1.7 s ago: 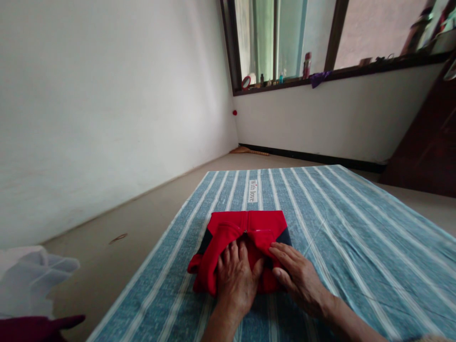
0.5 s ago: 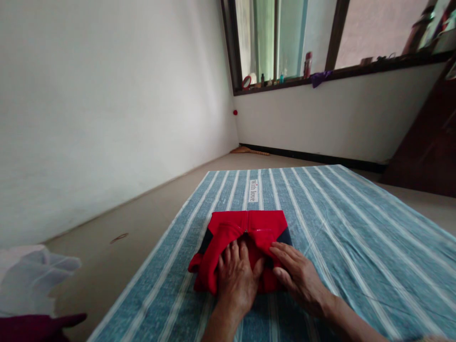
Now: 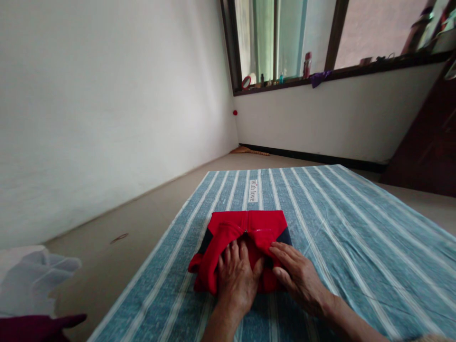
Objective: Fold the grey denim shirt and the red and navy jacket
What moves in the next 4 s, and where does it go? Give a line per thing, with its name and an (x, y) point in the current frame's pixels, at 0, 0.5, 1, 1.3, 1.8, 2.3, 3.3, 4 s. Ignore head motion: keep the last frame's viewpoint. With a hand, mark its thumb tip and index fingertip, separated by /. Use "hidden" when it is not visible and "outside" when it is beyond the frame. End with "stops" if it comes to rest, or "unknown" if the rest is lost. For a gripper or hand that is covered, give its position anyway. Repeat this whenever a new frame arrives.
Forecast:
red and navy jacket: (244, 249) (244, 249) (244, 249) (244, 249) (244, 249) (249, 258) (251, 265) (253, 264)
left hand: (257, 258)/(242, 241) (257, 259)/(242, 241) (258, 259)/(243, 242) (259, 259)/(244, 243) (235, 309)/(238, 308) (235, 294)/(239, 296) (217, 248)/(225, 242) (244, 221)/(247, 217)
right hand: (274, 272)/(267, 250) (274, 271)/(266, 250) (275, 271)/(267, 250) (275, 272)/(266, 252) (267, 228)/(267, 234) (239, 215)/(246, 220) (262, 221)/(266, 228) (277, 283)/(277, 275)

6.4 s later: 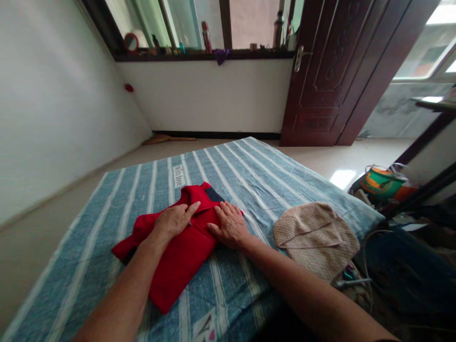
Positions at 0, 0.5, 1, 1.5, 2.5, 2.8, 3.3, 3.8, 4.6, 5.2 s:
red and navy jacket: (180, 243) (180, 247) (183, 251) (183, 253) (187, 248) (186, 241) (184, 239) stops
right hand: (206, 226)/(214, 208) (206, 229)/(213, 211) (207, 231)/(213, 215) (208, 232)/(214, 216) (193, 227)/(195, 212) (193, 229)/(195, 212) (193, 231)/(193, 212) (191, 231)/(192, 213) (195, 229)/(193, 214) (196, 228)/(192, 214)

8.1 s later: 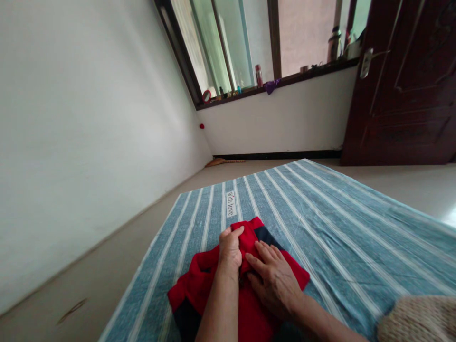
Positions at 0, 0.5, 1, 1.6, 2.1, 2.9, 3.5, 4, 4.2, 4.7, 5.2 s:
left hand: (247, 227)/(242, 225) (246, 226)/(242, 226) (246, 226)/(242, 226) (247, 227)/(240, 229) (248, 234)/(243, 236) (253, 236)/(248, 240) (250, 238)/(247, 239) (249, 239)/(247, 241) (250, 239)/(246, 241) (250, 239)/(248, 240) (250, 234)/(245, 241)
right hand: (250, 275)/(243, 256) (250, 275)/(243, 258) (248, 276)/(241, 257) (249, 275)/(241, 259) (251, 273)/(243, 258) (252, 272)/(244, 258) (255, 274)/(246, 265) (255, 277)/(249, 276) stops

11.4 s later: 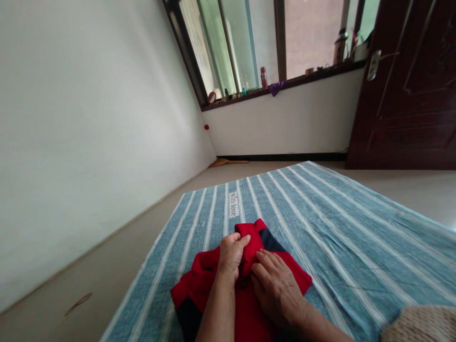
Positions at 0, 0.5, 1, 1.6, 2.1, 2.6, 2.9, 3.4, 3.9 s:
left hand: (252, 236)/(246, 243) (253, 237)/(245, 244) (253, 256)/(244, 257) (249, 264)/(248, 259) (249, 265)/(249, 258) (250, 267)/(248, 259) (249, 276)/(251, 262) (249, 280)/(253, 261) (247, 280)/(253, 263)
right hand: (256, 274)/(251, 276) (257, 273)/(250, 274) (257, 276)/(248, 276) (254, 279)/(247, 280) (256, 282)/(248, 280) (256, 282)/(249, 281) (257, 283)/(249, 280) (256, 284)/(250, 284) (257, 284)/(251, 285)

